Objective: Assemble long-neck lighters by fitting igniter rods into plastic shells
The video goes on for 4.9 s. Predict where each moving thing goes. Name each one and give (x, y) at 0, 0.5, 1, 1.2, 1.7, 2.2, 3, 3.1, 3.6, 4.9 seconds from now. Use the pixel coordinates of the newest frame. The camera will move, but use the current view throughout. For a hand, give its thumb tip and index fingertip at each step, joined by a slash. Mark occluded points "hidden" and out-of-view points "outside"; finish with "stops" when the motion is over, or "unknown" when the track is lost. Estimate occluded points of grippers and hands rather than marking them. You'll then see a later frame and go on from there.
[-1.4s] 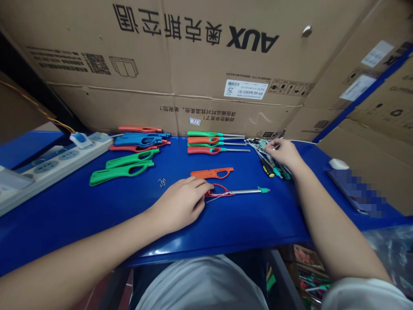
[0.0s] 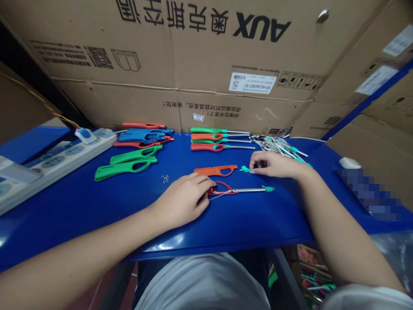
red lighter shell half with metal rod: (222, 189) (220, 192) (214, 193) (214, 193) (213, 193) (215, 193) (218, 191) stops
small teal plastic trigger: (245, 170) (239, 174) (219, 190) (218, 190) (216, 191) (219, 191) stops
right hand: (251, 172)/(252, 171) (242, 178)/(247, 177) (226, 190)/(227, 194) (226, 190)/(229, 194) (225, 193)/(228, 198) (231, 191)/(226, 193) (237, 190)/(231, 192) (236, 190)/(232, 192) (236, 187)/(235, 188) (230, 188)/(229, 186)

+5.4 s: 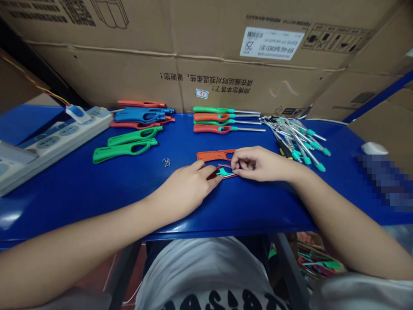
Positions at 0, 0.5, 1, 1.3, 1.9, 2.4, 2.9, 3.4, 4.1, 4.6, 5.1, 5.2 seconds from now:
red lighter shell half with metal rod: (223, 173) (222, 173) (223, 173) (222, 174) (226, 172) (229, 172) (232, 172) (220, 173) stops
clear gas cartridge: hidden hidden hidden hidden hidden hidden hidden (238, 155) (216, 161) (216, 157) (216, 163) (216, 164)
left hand: (209, 185)/(219, 178) (207, 184)/(221, 177) (211, 184)/(221, 178) (210, 184)/(221, 178) (212, 181)/(225, 176) (216, 181)/(224, 177) (214, 180)/(226, 173) (224, 177)/(227, 154) (222, 165)/(220, 166) (216, 155)/(216, 166) (218, 161)/(217, 171) (219, 162)/(217, 172)
right hand: (238, 174)/(235, 173) (238, 173)/(236, 175) (238, 174)/(236, 176) (237, 173)/(236, 175) (243, 162)/(240, 158) (286, 141)/(293, 145) (285, 141)/(291, 144) (236, 159)/(237, 156) (232, 185)/(229, 185) (228, 174)/(230, 172) (229, 172)/(226, 171) (229, 171)/(226, 170)

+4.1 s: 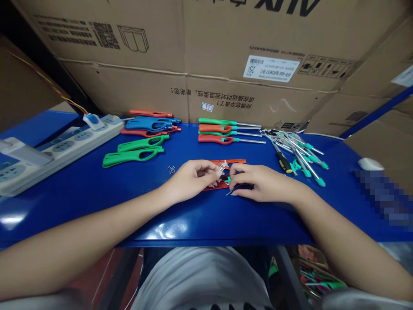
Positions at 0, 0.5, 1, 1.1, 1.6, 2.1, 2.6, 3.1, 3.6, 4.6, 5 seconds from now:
left hand: (225, 174)/(223, 175) (220, 165)/(219, 175) (222, 170)/(220, 180) (223, 171)/(220, 181) (224, 172)/(223, 180) (225, 173)/(223, 180) (226, 176)/(224, 181) (225, 178)/(225, 184) (227, 172)/(226, 179) (226, 176)/(226, 182) (226, 173)/(227, 176)
right hand: (234, 194)/(231, 194) (231, 183)/(232, 181) (232, 181)/(228, 180) (232, 180)/(229, 179) (232, 175)/(229, 176) (231, 174)/(229, 175) (230, 175)/(232, 178) (230, 176)/(232, 180) (232, 170)/(234, 174) (227, 173)/(232, 175) (230, 169)/(228, 173)

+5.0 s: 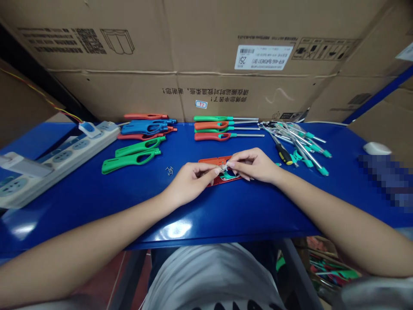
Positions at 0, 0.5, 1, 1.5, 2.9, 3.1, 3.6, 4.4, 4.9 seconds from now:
clear gas cartridge: (221, 169) (221, 171) (221, 170) (221, 171) (217, 170) (217, 177) (216, 180) stops
left hand: (223, 170)/(225, 173) (224, 173)/(225, 178) (225, 171)/(225, 176) (225, 173)/(225, 180) (222, 171)/(219, 173) (221, 177)/(212, 181) (214, 186)/(213, 185) (209, 185)/(210, 184) (210, 183)/(209, 183)
right hand: (227, 166)/(227, 169) (226, 168)/(228, 171) (227, 168)/(230, 170) (226, 171)/(230, 172) (225, 164)/(227, 168) (228, 159)/(229, 164) (227, 159)/(229, 166) (228, 183)/(218, 183) (230, 183)/(219, 183)

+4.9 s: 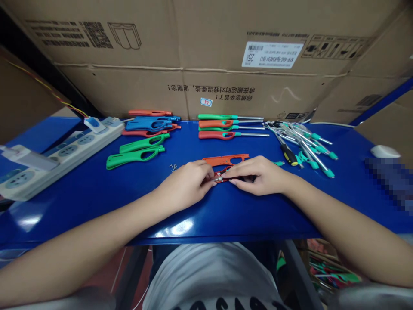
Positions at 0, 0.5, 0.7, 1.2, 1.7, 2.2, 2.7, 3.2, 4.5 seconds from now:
left hand: (214, 181)/(213, 182) (216, 180)/(215, 182) (216, 179)/(215, 181) (216, 180)/(217, 181) (216, 180)/(219, 181) (217, 180)/(217, 178) (216, 180)/(219, 180) (212, 179)/(218, 178) (221, 180)/(229, 181)
right hand: (234, 182)/(223, 182) (235, 184)/(223, 182) (234, 182)/(223, 178) (233, 182)/(221, 178) (235, 177)/(233, 176) (235, 174)/(234, 176) (234, 176)/(234, 176) (238, 175)/(233, 177) (243, 175)/(240, 177)

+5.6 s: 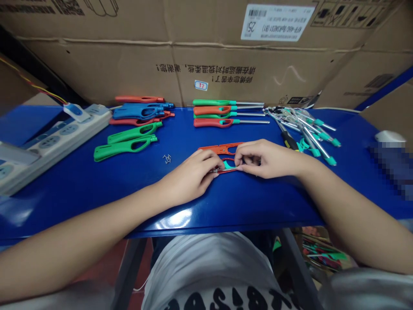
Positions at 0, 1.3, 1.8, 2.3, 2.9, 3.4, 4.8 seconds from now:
right hand: (242, 169)/(239, 169) (237, 170)/(235, 175) stops

